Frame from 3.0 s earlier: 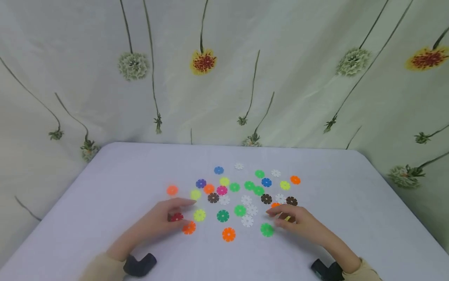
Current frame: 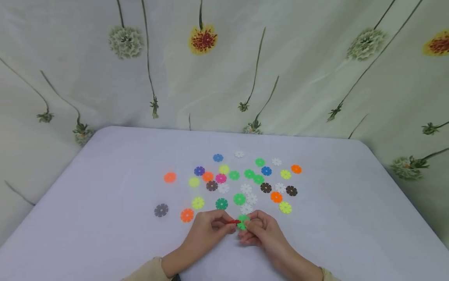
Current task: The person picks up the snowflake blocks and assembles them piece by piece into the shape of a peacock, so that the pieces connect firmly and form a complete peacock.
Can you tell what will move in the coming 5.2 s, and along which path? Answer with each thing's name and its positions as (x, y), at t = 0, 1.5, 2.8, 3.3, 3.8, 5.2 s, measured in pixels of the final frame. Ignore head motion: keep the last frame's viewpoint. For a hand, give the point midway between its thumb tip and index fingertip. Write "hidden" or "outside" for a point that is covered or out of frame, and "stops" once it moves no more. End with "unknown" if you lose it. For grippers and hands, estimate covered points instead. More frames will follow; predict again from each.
red snowflake block: (234, 222) (237, 233) (248, 232) (248, 232) (248, 231) (243, 228)
left hand: (228, 226) (225, 223) (238, 210) (239, 208) (233, 203) (205, 186)

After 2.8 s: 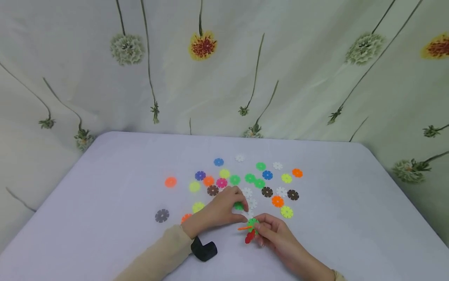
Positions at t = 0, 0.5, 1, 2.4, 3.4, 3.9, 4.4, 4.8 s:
light green snowflake block: (253, 224) (252, 224) (253, 224) (252, 222) (247, 226) (248, 230) (247, 234) (248, 226)
red snowflake block: (250, 237) (250, 237) (249, 236) (245, 233) (249, 242) (252, 245) (252, 247) (252, 240)
orange snowflake block: (245, 229) (244, 229) (244, 227) (242, 225) (242, 238) (244, 240) (242, 246) (244, 238)
white snowflake block: (249, 214) (249, 212) (244, 210) (245, 217) (240, 232) stops
brown snowflake block: (213, 190) (213, 190) (213, 190) (213, 190) (234, 214) (241, 223) (242, 228) (242, 221)
left hand: (239, 215) (240, 213) (235, 208) (206, 190) (225, 210) (231, 222) (233, 225) (229, 214)
right hand: (242, 223) (242, 222) (243, 223) (242, 223) (237, 230) (239, 230) (238, 231) (241, 228)

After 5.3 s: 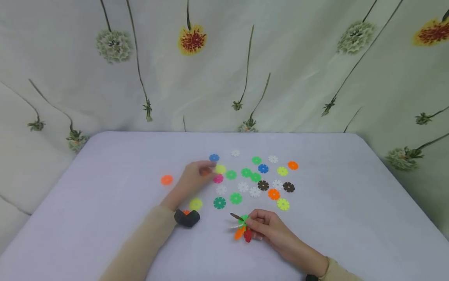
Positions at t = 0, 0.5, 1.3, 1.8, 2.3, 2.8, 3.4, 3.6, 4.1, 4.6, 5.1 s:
light green snowflake block: (243, 221) (243, 221) (241, 224) (243, 230) (242, 225) (247, 219) (250, 213) (250, 210) (254, 205) (250, 210) (252, 213)
red snowflake block: (248, 235) (248, 235) (249, 238) (252, 240) (251, 236) (239, 231) (241, 220) (242, 217) (243, 211) (240, 215) (241, 218)
orange snowflake block: (239, 233) (239, 233) (240, 237) (243, 241) (242, 236) (236, 223) (240, 212) (242, 209) (244, 203) (241, 206) (242, 210)
white snowflake block: (234, 227) (234, 227) (235, 231) (238, 236) (236, 231) (240, 216) (243, 206) (245, 202) (250, 198) (248, 202) (248, 204)
brown snowflake block: (236, 216) (236, 217) (235, 221) (235, 226) (235, 221) (245, 210) (250, 202) (251, 199) (257, 198) (256, 204) (257, 206)
yellow snowflake block: (220, 169) (221, 170) (238, 213) (240, 219) (240, 214) (252, 211) (257, 206) (258, 203) (263, 203) (261, 209) (261, 210)
yellow snowflake block: (196, 205) (196, 205) (196, 205) (196, 205) (196, 205) (196, 205) (199, 201) (220, 209) (230, 214) stops
left hand: (208, 169) (213, 170) (230, 212) (231, 218) (230, 212) (184, 200) (193, 199) (210, 206) (220, 215) (220, 216) (221, 220)
right hand: (236, 224) (236, 223) (235, 226) (236, 227) (235, 224) (234, 221) (238, 216) (242, 215) (242, 211) (237, 216) (236, 218)

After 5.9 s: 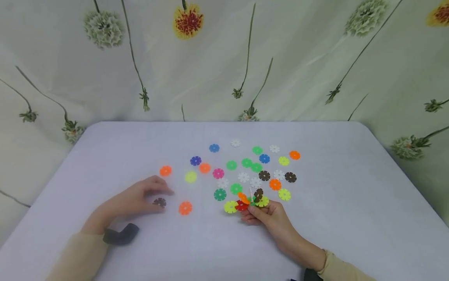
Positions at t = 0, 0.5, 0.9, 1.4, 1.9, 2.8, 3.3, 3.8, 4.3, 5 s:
light green snowflake block: (252, 201) (252, 202) (251, 202) (250, 203) (248, 207) (246, 207) (246, 206) (242, 209) (241, 212) (242, 213)
red snowflake block: (241, 206) (241, 207) (241, 209) (240, 211) (240, 217) (238, 217) (237, 217) (238, 222) stops
orange snowflake block: (243, 198) (243, 199) (241, 201) (239, 203) (238, 209) (236, 209) (236, 209) (235, 215) stops
white snowflake block: (250, 192) (250, 193) (247, 194) (245, 196) (241, 201) (239, 201) (239, 200) (237, 207) stops
brown snowflake block: (258, 194) (257, 195) (255, 195) (253, 196) (249, 200) (248, 200) (248, 199) (244, 201) stops
yellow snowflake block: (263, 201) (263, 201) (261, 201) (260, 202) (256, 204) (255, 203) (255, 203) (251, 204) stops
yellow snowflake block: (231, 207) (231, 207) (230, 211) (230, 213) (231, 220) (229, 221) (228, 221) (231, 230) stops
brown snowflake block: (159, 203) (156, 195) (223, 194) (228, 201) (227, 209) (225, 207) (224, 207) (223, 215) stops
yellow snowflake block: (191, 177) (191, 177) (191, 177) (191, 177) (191, 177) (191, 177) (192, 177) (223, 196) (226, 199) (230, 201)
left hand: (161, 202) (155, 198) (214, 192) (222, 200) (222, 208) (197, 180) (184, 177) (215, 194) (219, 196) (222, 197)
right hand: (237, 208) (237, 209) (237, 209) (236, 210) (235, 213) (234, 215) (234, 215) (235, 218) stops

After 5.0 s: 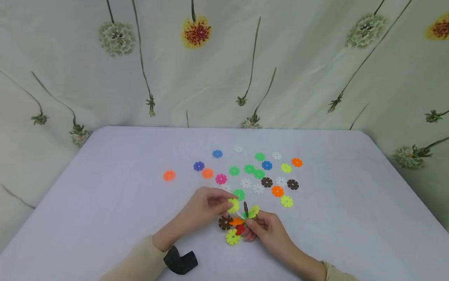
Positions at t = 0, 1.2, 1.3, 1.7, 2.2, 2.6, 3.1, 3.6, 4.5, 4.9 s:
light green snowflake block: (245, 218) (240, 222) (240, 222) (240, 222) (240, 227) (242, 227) (243, 220) (245, 219) (229, 211) (230, 220)
red snowflake block: (240, 229) (238, 236) (238, 236) (238, 236) (240, 241) (241, 242) (241, 236) (235, 230) (222, 223) (221, 229)
orange snowflake block: (236, 222) (233, 229) (233, 229) (233, 230) (233, 235) (234, 238) (234, 231) (232, 223) (217, 217) hidden
white snowflake block: (239, 215) (234, 221) (233, 221) (233, 222) (233, 227) hidden hidden hidden hidden (220, 213)
brown snowflake block: (246, 208) (239, 213) (238, 213) (238, 214) (238, 219) (237, 221) (240, 215) (243, 214) (222, 201) (225, 209)
yellow snowflake block: (253, 212) (247, 214) (247, 214) (247, 215) (246, 218) (247, 210) (247, 210) (247, 210) (245, 210) (241, 207)
yellow snowflake block: (233, 237) (233, 245) (233, 245) (233, 246) (237, 251) (238, 254) (236, 245) (227, 235) (220, 233) (215, 236)
brown snowflake block: (225, 222) (222, 233) (221, 233) (221, 234) (223, 240) (223, 244) (224, 235) (220, 223) (209, 221) (209, 215)
yellow snowflake block: (233, 205) (224, 214) (224, 215) (224, 215) (222, 222) (221, 226) (224, 219) (228, 210) (209, 203) (211, 205)
dark green snowflake block: hidden (230, 197) (233, 201) (233, 204) (235, 209) (233, 213) (236, 204) (244, 202) (220, 191) (226, 198)
left hand: (225, 202) (221, 193) (224, 195) (226, 200) (229, 205) (227, 208) (207, 182) (203, 190) (214, 206) (217, 213)
right hand: (235, 223) (233, 229) (233, 229) (233, 229) (232, 232) (232, 233) (234, 228) (233, 226) (235, 208) (231, 210)

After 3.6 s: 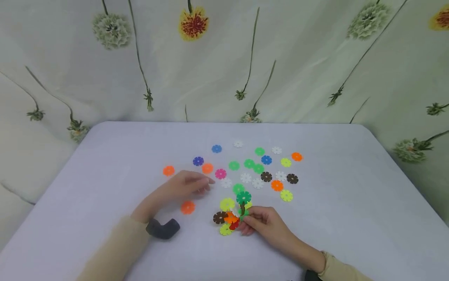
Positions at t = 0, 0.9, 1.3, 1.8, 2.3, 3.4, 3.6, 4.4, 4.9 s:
light green snowflake block: (244, 214) (229, 206) (229, 215) (230, 218) (233, 215) (232, 217) (231, 213) stops
red snowflake block: (234, 225) (221, 218) (220, 224) (220, 225) (224, 224) (223, 224) (222, 223) (218, 219) (219, 221)
orange snowflake block: (231, 218) (216, 212) hidden hidden hidden hidden hidden hidden hidden
brown snowflake block: (242, 209) (221, 196) (224, 204) (226, 206) (227, 202) (227, 203) (225, 201) stops
yellow snowflake block: (248, 205) (244, 205) (240, 202) (235, 206) (235, 203) (235, 204) (233, 202) stops
yellow snowflake block: (226, 229) (219, 228) (214, 231) (215, 234) (220, 235) (219, 236) (219, 234) (213, 225) (214, 227)
brown snowflake block: (220, 218) (209, 217) (208, 211) (211, 217) (213, 223) (212, 223) (211, 222) (206, 206) (208, 207)
yellow snowflake block: (227, 205) (208, 199) (211, 201) (213, 202) (216, 202) (216, 202) (215, 201) (209, 196) (211, 197)
dark green snowflake block: (243, 197) (219, 186) (225, 193) (226, 195) (227, 190) stops
orange snowflake block: (277, 186) (277, 186) (277, 186) (277, 186) (277, 186) (277, 186) (277, 186) (278, 186) (245, 188)
left hand: (203, 185) (213, 201) (216, 209) (218, 209) (220, 203) (221, 202) (218, 201) stops
right hand: (233, 221) (235, 204) (230, 205) (228, 206) (219, 208) (219, 206) (222, 202) (271, 187) (238, 185)

